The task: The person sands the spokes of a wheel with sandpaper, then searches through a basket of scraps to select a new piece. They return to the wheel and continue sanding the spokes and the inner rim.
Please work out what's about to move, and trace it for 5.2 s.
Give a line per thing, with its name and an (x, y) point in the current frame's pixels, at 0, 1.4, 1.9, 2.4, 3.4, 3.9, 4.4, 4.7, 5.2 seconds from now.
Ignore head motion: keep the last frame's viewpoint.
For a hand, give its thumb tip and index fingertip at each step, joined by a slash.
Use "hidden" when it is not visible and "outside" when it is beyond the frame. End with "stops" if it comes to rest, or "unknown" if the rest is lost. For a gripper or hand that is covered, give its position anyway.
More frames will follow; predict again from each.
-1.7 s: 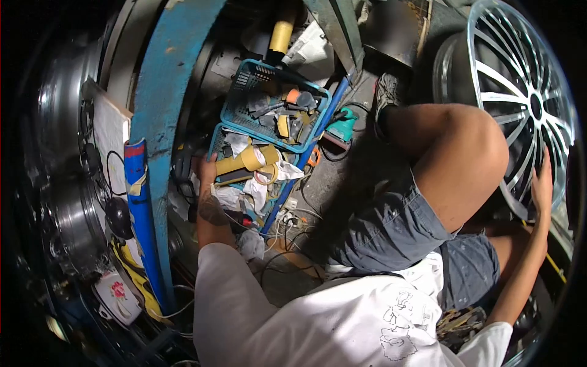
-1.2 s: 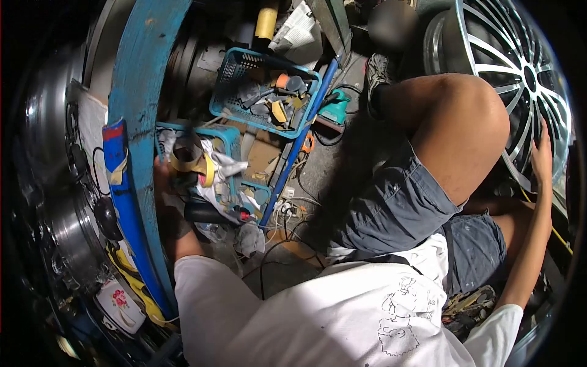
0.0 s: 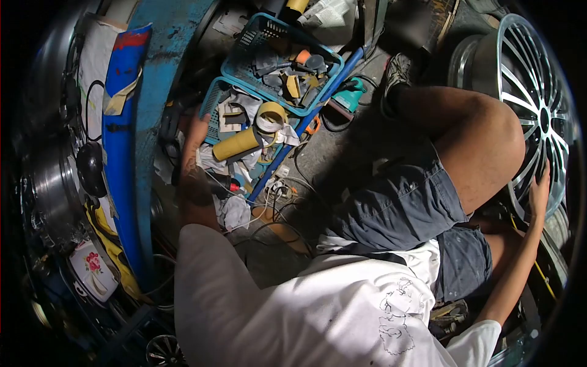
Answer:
blue plastic basket of tape rolls and rags: (244, 130) (231, 120) stops
folded gray sandpaper with yellow backing: (293, 86) (293, 86) (293, 86) (311, 71) (498, 247) (505, 270) (511, 255) (515, 260) (512, 236)
left hand: (207, 112)/(201, 105) (309, 114)/(302, 120) (328, 93)/(331, 70) (320, 85)/(319, 79) (481, 229)/(478, 225) (481, 263)/(493, 240) (487, 245)/(487, 234) (491, 257)/(494, 249) (481, 271)/(481, 256)
right hand: (537, 174)/(548, 157) (534, 178)/(548, 159) (535, 180)/(548, 160) (535, 179)/(548, 160) (494, 249)/(516, 220) (485, 266)/(491, 265) (490, 263)/(499, 249) (503, 255)/(510, 237) (496, 227)/(497, 229)

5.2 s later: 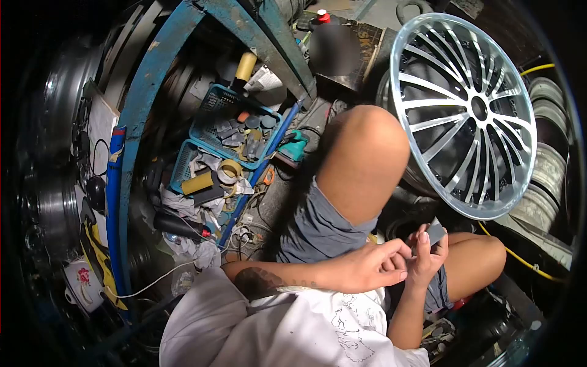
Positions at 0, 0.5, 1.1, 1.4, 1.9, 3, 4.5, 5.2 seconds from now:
folded gray sandpaper with yellow backing: (435, 233) (396, 206) hidden hidden hidden hidden hidden hidden
left hand: (402, 275)/(406, 262) (276, 142)/(277, 126) (245, 142)/(239, 124) (257, 137)/(254, 123) (261, 129)/(261, 124) (257, 143)/(253, 143) (224, 133)/(228, 129) (232, 124)/(229, 123)
right hand: (420, 231)/(424, 232) (388, 214)/(393, 218) (378, 214)/(383, 212) (387, 207)/(392, 206) (391, 197)/(397, 195) (386, 189)/(391, 186) (384, 183)/(389, 177) (383, 182)/(389, 174)

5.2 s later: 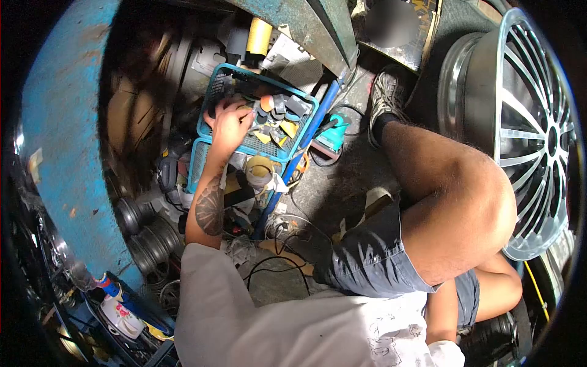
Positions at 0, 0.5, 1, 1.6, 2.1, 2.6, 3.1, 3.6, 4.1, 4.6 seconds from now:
folded gray sandpaper with yellow backing: hidden (498, 285) hidden hidden hidden (319, 233) (322, 259) (460, 349) (478, 298) (472, 281)
small gray sanding scrap: hidden hidden hidden hidden (238, 124) (221, 162) (225, 172) (454, 353) (483, 290) hidden
left hand: (253, 115)/(248, 113) (240, 130)/(237, 125) (264, 120)/(266, 118) (256, 129)/(256, 127) (245, 138)/(240, 119) (226, 165)/(222, 154) (224, 174)/(230, 167) (449, 345)/(468, 340) (480, 303)/(497, 270) (474, 289)/(477, 273)
right hand: (440, 190)/(446, 181) (485, 281)/(495, 273) (339, 234)/(330, 211) (328, 241)/(326, 230) (333, 241)/(329, 229) (324, 250)/(326, 238) (327, 273)/(323, 257) (458, 349)/(476, 351) (466, 303)/(481, 299) (469, 292)/(473, 286)

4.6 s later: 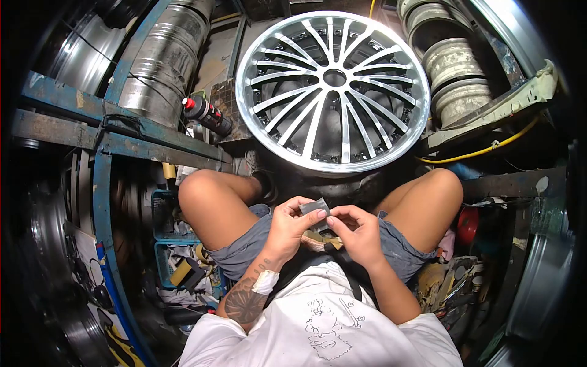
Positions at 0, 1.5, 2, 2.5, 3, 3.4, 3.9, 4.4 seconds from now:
folded gray sandpaper with yellow backing: (315, 209) (289, 135) (286, 134) (288, 130) (294, 132) (293, 135) (296, 127) (308, 102)
left hand: (320, 212)/(318, 202) (399, 155)/(396, 152) (425, 163)/(423, 158) (435, 173)/(433, 169) (398, 184)/(394, 179) (368, 191)/(364, 185) (280, 147)/(287, 135) (298, 105)/(297, 102)
right hand: (330, 220)/(329, 214) (300, 143)/(282, 136) (300, 147)/(282, 135) (299, 145)/(282, 132) (306, 142)/(289, 133) (304, 146)/(284, 136) (304, 144)/(292, 132) (304, 108)/(298, 108)

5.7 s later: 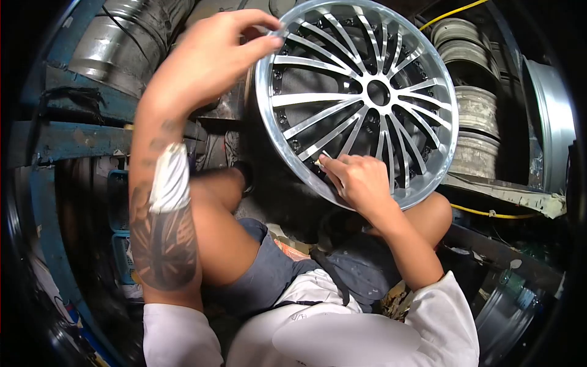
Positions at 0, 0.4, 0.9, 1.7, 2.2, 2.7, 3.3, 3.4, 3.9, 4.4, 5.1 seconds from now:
folded gray sandpaper with yellow backing: (322, 160) (311, 150) (320, 143) (367, 137) (390, 138) (385, 149) (318, 146) (319, 145) (316, 145) (317, 141) (311, 151)
left hand: (274, 43)/(274, 31) (307, 81)/(308, 70) (318, 75)/(315, 64) (324, 127)/(344, 114) (375, 142)/(377, 135) (368, 147)/(366, 140) (309, 91)/(310, 76) (311, 93)/(311, 78) (296, 67)/(295, 55) (308, 62)/(307, 52) (311, 57)/(309, 57)
right hand: (326, 167)/(321, 156) (326, 164)/(315, 154) (332, 162)/(322, 150) (358, 144)/(357, 133) (385, 135)/(383, 136) (379, 148)/(363, 145) (331, 165)/(319, 147) (334, 166)/(320, 148) (342, 169)/(319, 147) (341, 167)/(320, 144) (332, 169)/(311, 151)

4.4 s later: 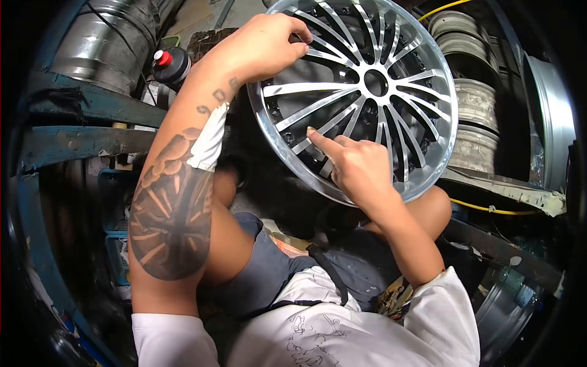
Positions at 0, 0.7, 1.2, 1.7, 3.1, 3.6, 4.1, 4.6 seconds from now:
folded gray sandpaper with yellow backing: (312, 133) (306, 144) (303, 145) (315, 139) (340, 142) (324, 137) (305, 149) (306, 149)
left hand: (302, 49)/(301, 39) (306, 44)/(304, 44) (277, 54)/(287, 44) (294, 94)/(322, 48) (290, 140)/(347, 98) (302, 91)/(317, 69) (316, 87)/(326, 60) (326, 78)/(334, 41)
right hand: (338, 161)/(315, 137) (328, 164)/(305, 144) (323, 166)/(308, 144) (332, 162)/(313, 140) (337, 157)/(339, 150) (328, 161)/(315, 145) (322, 161)/(310, 150) (327, 164)/(304, 152)

